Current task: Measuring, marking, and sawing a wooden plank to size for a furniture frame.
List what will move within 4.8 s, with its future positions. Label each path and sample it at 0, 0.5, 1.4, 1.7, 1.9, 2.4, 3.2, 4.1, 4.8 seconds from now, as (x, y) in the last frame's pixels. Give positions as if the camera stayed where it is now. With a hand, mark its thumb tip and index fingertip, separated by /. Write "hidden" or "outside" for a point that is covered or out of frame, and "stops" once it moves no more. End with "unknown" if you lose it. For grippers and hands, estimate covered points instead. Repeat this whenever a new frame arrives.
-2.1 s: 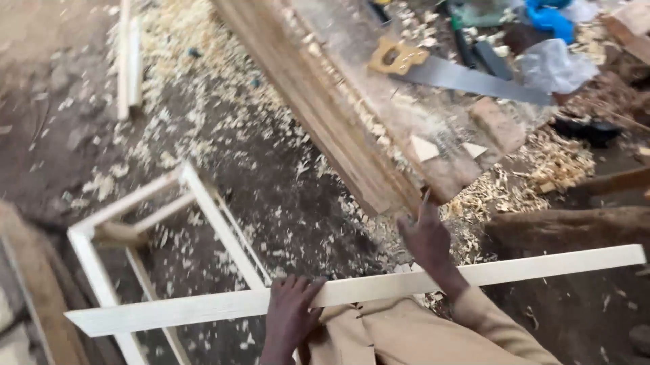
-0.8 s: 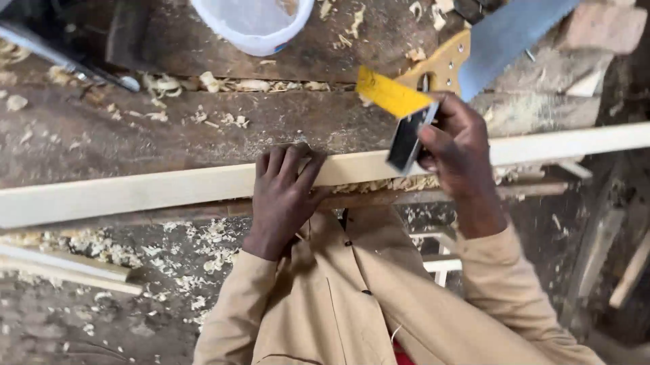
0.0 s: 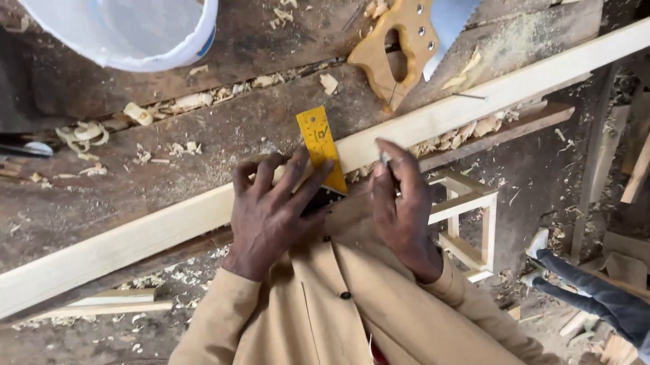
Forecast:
pale wooden plank with mitred end: (325, 165) (319, 162) (322, 166) (317, 181) (304, 173) (304, 170) (295, 177) (297, 181) (303, 199)
try square with yellow blade and black handle: (324, 157) (324, 154) (332, 158) (308, 159) (315, 163) (316, 163) (319, 159) (318, 162) (328, 153)
short pencil: (384, 159) (359, 161) (375, 206) (330, 191) (357, 170) (340, 179) (356, 174) (329, 197) (364, 176)
left hand: (325, 203)/(328, 164) (324, 198)/(325, 156) (326, 218)/(329, 165) (307, 225)/(328, 173) (314, 227)/(309, 171) (314, 229)/(305, 185) (314, 219)/(310, 177) (314, 220)/(308, 182) (301, 243)/(275, 182)
right hand: (384, 166)/(389, 131) (354, 157)/(352, 146) (347, 210)/(351, 201) (322, 216)/(332, 206) (333, 209)/(343, 188) (321, 224)/(329, 199) (324, 219)/(339, 189) (342, 206)/(329, 196) (332, 220)/(340, 192)

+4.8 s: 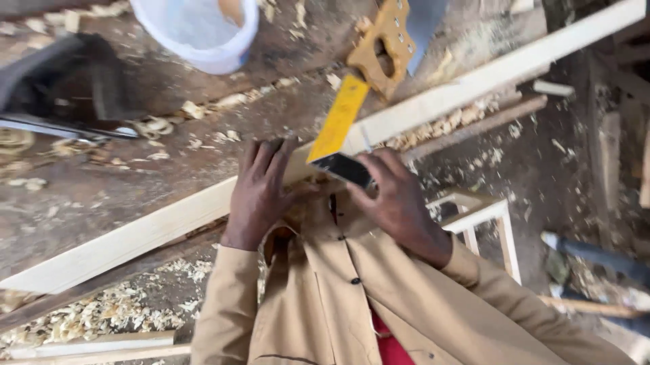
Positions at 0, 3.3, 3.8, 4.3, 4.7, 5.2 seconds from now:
pale wooden plank with mitred end: (320, 154) (359, 157) (343, 157) (338, 153) (331, 176) (321, 176)
try square with yellow blade and black handle: (336, 132) hidden (250, 133) stops
handsaw with wooden handle: (408, 35) (352, 276) (339, 283) (340, 269) (359, 261) (352, 256)
left hand: (321, 193)/(298, 140) (344, 174)/(369, 136) (322, 177)/(345, 136) (321, 183)/(344, 136) (318, 194)/(341, 152) (312, 194)/(330, 155)
right hand: (345, 184)/(348, 156) outside/(347, 355) outside/(337, 345) (323, 361)/(327, 337) (350, 299)/(365, 283) (347, 287)/(363, 272)

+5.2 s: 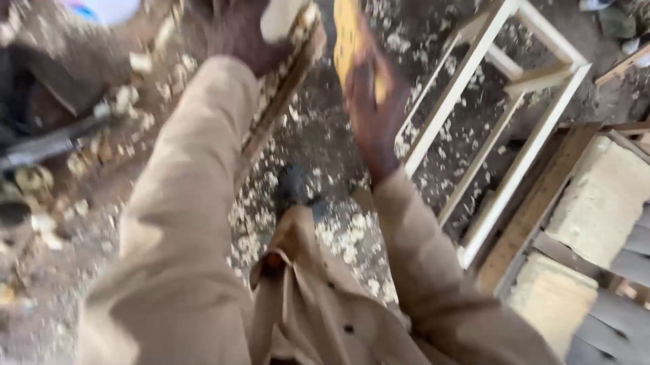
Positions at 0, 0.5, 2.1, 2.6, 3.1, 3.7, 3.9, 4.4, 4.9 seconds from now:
pale wooden plank with mitred end: (282, 17) (283, 13) outside (284, 6) (287, 6) outside (292, 2) (293, 43) (289, 15)
handsaw with wooden handle: (351, 35) (350, 26) (346, 19) (338, 24) (342, 28) (338, 45) (340, 52) (346, 78) (346, 71)
left hand: (289, 42)/outside (297, 46)/outside (289, 29)/outside (277, 44)/outside (288, 35)/outside (308, 38)/outside (314, 37)/outside (292, 41)/(272, 27) (308, 43)/(280, 1)
right hand: (369, 69)/(371, 38) (364, 74)/(374, 40) (367, 74)/(348, 76) (349, 70)/(353, 38) (360, 78)/(343, 90) (355, 113)/(353, 88) (358, 117)/(359, 88) (368, 134)/(355, 109) (365, 146)/(369, 121)

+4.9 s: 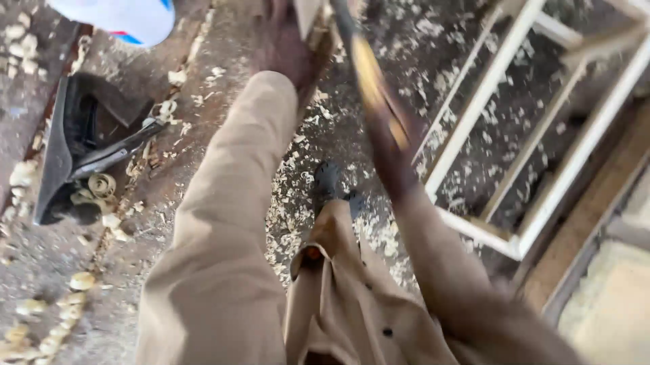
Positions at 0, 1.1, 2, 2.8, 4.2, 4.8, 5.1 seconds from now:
pale wooden plank with mitred end: (308, 15) outside outside outside outside outside outside
handsaw with wooden handle: (361, 56) (360, 6) outside hidden hidden hidden hidden
left hand: (327, 38)/(298, 4) (338, 27)/(306, 5) outside outside outside outside outside
right hand: (386, 127)/(389, 101) (369, 78)/(370, 59) (316, 79)/(301, 64) outside outside outside outside

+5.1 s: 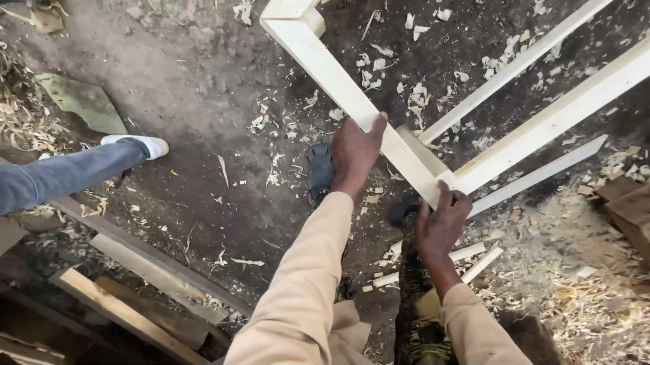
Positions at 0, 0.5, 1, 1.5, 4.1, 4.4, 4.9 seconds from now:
pale wooden plank with mitred end: (353, 107) (355, 111) (349, 103) (349, 102) (358, 106) (381, 108) (339, 87)
left hand: (389, 118)/(374, 131) (309, 80)/(305, 77) (277, 32)/(255, 14) (273, 26)/(253, 10) (272, 28)/(275, 30) (269, 33)/(269, 21) (312, 19)/(246, 12)
right hand: (425, 200)/(442, 183) (421, 195)/(440, 183) (422, 193)/(441, 184) (423, 196)/(440, 183) (455, 207)/(456, 209) (481, 155)/(499, 156) (390, 104)/(389, 131)

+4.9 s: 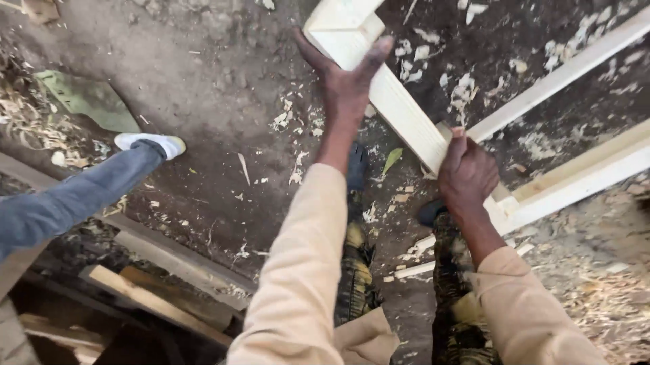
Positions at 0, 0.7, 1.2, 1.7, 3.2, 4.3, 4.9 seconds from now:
pale wooden plank with mitred end: (406, 120) (404, 115) (405, 116) (406, 111) (409, 100) (402, 111) (377, 122)
left hand: (390, 47)/(292, 26) (316, 55)/(329, 64) (337, 89)/(349, 95) (326, 81)/(352, 84) (336, 88)/(365, 87) (373, 91)/(380, 89) (322, 108)/(303, 115)
right hand: (464, 135)/(456, 162) (463, 139)/(451, 156) (466, 141)/(450, 156) (466, 141)/(450, 155) (472, 131)/(472, 143) (476, 130)/(462, 153) (483, 200)/(487, 167)

